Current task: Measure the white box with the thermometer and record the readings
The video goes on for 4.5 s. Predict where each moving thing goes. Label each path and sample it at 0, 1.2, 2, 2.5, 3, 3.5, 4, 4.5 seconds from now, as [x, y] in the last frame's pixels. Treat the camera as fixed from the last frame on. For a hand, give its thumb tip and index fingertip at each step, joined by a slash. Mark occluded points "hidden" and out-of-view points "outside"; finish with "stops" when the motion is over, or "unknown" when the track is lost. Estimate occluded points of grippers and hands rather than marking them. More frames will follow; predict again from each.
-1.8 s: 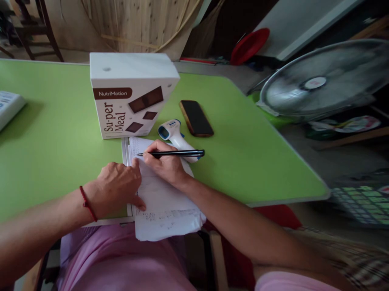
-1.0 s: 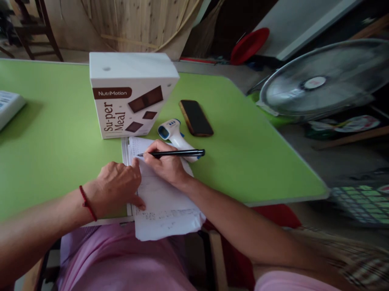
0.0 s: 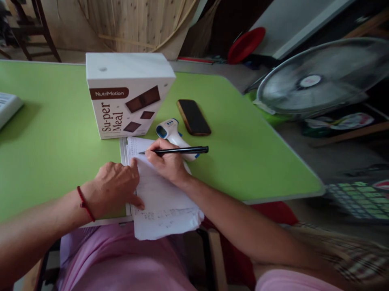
white NutriMotion Super Meal box: [128, 99] [128, 99] [115, 81] [135, 98] [128, 98] [133, 97] [146, 108] [143, 106]
white and blue infrared thermometer: [174, 138] [174, 138] [174, 138] [174, 138] [174, 138] [171, 127] [220, 104] [160, 161]
black pen: [174, 150] [187, 163] [158, 178] [166, 171] [152, 172] [143, 160] stops
stack of white paper sheets: [163, 191] [163, 191] [160, 186] [157, 178] [160, 179] stops
left hand: [140, 206]/[132, 164] [142, 206]/[132, 167] [113, 120]/[99, 99] [124, 129]/[110, 108] [119, 125]/[112, 112] [120, 124]/[114, 111] [128, 129]/[117, 121] [130, 133]/[126, 122]
right hand: [148, 151]/[151, 155] [156, 150]/[152, 148] [144, 171]/[144, 160] [145, 162]/[145, 158] [154, 158]/[147, 151] [168, 137]/[170, 127] [197, 126]/[190, 115] [159, 162]/[148, 160]

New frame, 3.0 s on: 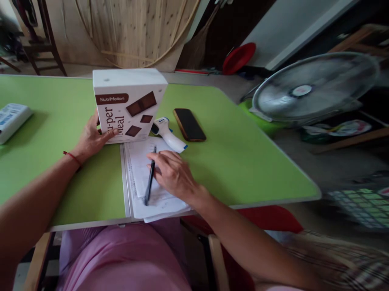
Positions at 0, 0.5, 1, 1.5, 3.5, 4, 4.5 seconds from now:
white NutriMotion Super Meal box: [128, 107] [133, 106] [145, 117] [142, 115] [146, 118] [129, 101] [131, 111]
white and blue infrared thermometer: [169, 136] [167, 134] [204, 113] [153, 162] [174, 136] [166, 138] [166, 138]
black pen: [151, 175] [142, 164] stops
left hand: [120, 131]/[114, 119] [121, 130]/[115, 119] [128, 135]/[119, 128] [130, 139]/[127, 129] [129, 142]/[125, 127] [120, 130]/[109, 115] [116, 128]/[95, 101]
right hand: [153, 162]/[147, 156] [166, 143]/[168, 133] [190, 133]/[184, 123] [156, 165]/[147, 164] [163, 135]/[169, 139] [158, 159]/[155, 156] [164, 167]/[161, 168]

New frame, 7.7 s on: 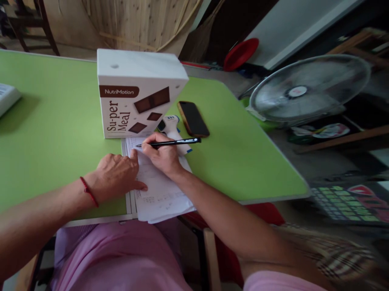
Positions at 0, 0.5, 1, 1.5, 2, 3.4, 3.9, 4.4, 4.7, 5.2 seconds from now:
white NutriMotion Super Meal box: [138, 97] [138, 97] [138, 97] [138, 97] [138, 97] [136, 100] [140, 94] [140, 101] [141, 105] [142, 104]
white and blue infrared thermometer: [173, 133] [173, 133] [173, 133] [173, 133] [173, 133] [173, 133] [174, 131] [223, 130] [171, 160] [157, 158]
black pen: [169, 143] [167, 144] [170, 142] [171, 143] [169, 143] [157, 158] [138, 163] stops
left hand: [144, 187]/[132, 154] [144, 187]/[132, 154] [143, 186]/[131, 153] [144, 186]/[132, 153] [144, 186]/[131, 153] [130, 127]/[113, 98] [126, 115]/[114, 107] unknown
right hand: [144, 143]/[145, 147] [143, 144]/[145, 148] [145, 143]/[147, 147] [146, 144]/[148, 148] [143, 143]/[145, 148] [150, 155]/[148, 147] [168, 138]/[173, 131] [196, 149]/[187, 135] [159, 166]/[152, 159] [147, 165]/[144, 167]

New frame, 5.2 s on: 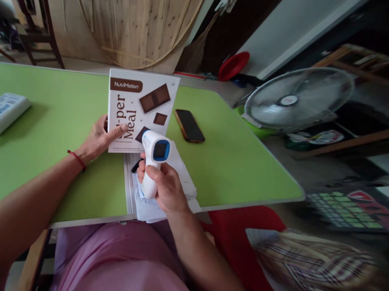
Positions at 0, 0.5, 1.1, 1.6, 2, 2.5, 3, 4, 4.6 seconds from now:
white NutriMotion Super Meal box: [141, 112] [142, 112] [141, 112] [141, 114] [140, 115] [133, 107] [130, 103] [135, 101] [135, 101]
white and blue infrared thermometer: [153, 158] [154, 160] [155, 160] [198, 150] [175, 129] [170, 134] stops
black pen: [137, 165] [137, 165] [137, 165] [137, 165] [137, 165] [145, 158] [145, 161] [169, 142] [166, 150]
right hand: [145, 167]/[143, 169] [145, 166]/[142, 164] [145, 167]/[142, 169] [179, 156]/[175, 154] [168, 131]/[171, 130] [159, 144]/[152, 143] [155, 148]/[147, 149] [146, 145]/[145, 145] [143, 151]/[145, 154]

